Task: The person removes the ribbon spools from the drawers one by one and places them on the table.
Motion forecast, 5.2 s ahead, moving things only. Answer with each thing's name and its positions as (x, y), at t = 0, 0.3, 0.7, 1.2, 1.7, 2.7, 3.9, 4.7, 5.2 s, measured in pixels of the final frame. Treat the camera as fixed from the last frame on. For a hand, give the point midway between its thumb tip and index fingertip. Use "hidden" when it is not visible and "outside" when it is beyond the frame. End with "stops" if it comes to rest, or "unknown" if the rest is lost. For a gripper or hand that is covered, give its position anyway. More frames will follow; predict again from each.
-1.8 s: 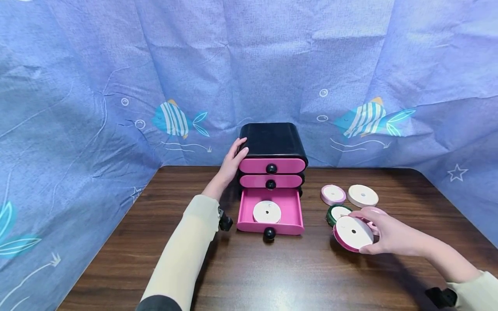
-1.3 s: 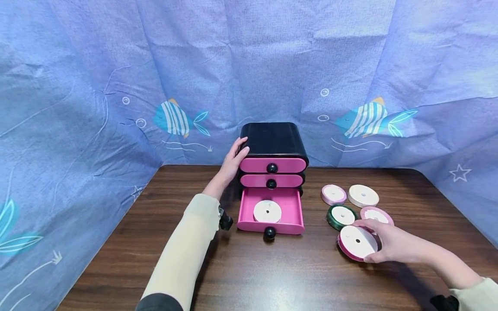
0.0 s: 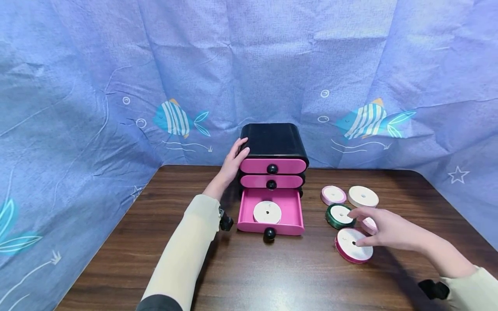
white ribbon spool: (268, 213) (268, 213) (268, 213) (268, 213) (266, 212) (270, 210) (298, 207) (363, 221) (395, 235)
right hand: (353, 233) (329, 219) (302, 209) (276, 212) (267, 213) (269, 212) (298, 208) (365, 223) (398, 238)

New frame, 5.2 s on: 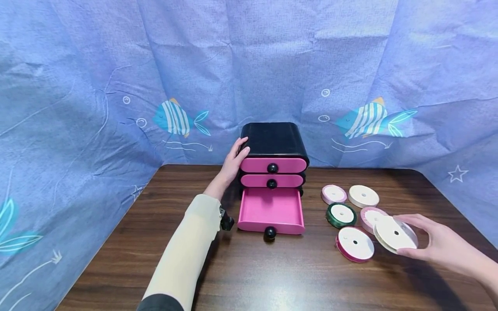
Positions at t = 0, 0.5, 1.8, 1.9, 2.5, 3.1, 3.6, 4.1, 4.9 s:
white ribbon spool: (395, 235) (401, 245) (393, 248) stops
right hand: (399, 237) (404, 248) (376, 230) (364, 230) (311, 232) (285, 239) (274, 238) (267, 237) (269, 226)

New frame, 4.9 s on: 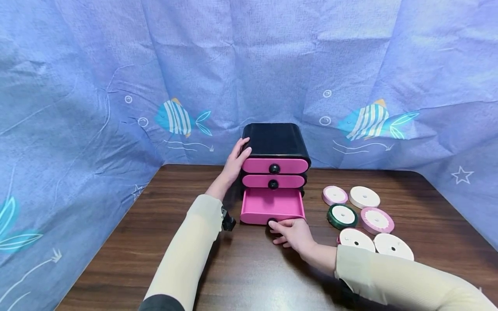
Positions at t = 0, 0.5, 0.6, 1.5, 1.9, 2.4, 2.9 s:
pink drawer with black knob: (272, 209) (272, 208) (273, 208) (274, 208) (274, 208) (272, 199) (273, 195)
right hand: (271, 226) (270, 224) (270, 224) (274, 225) (273, 224) (271, 209) (272, 200)

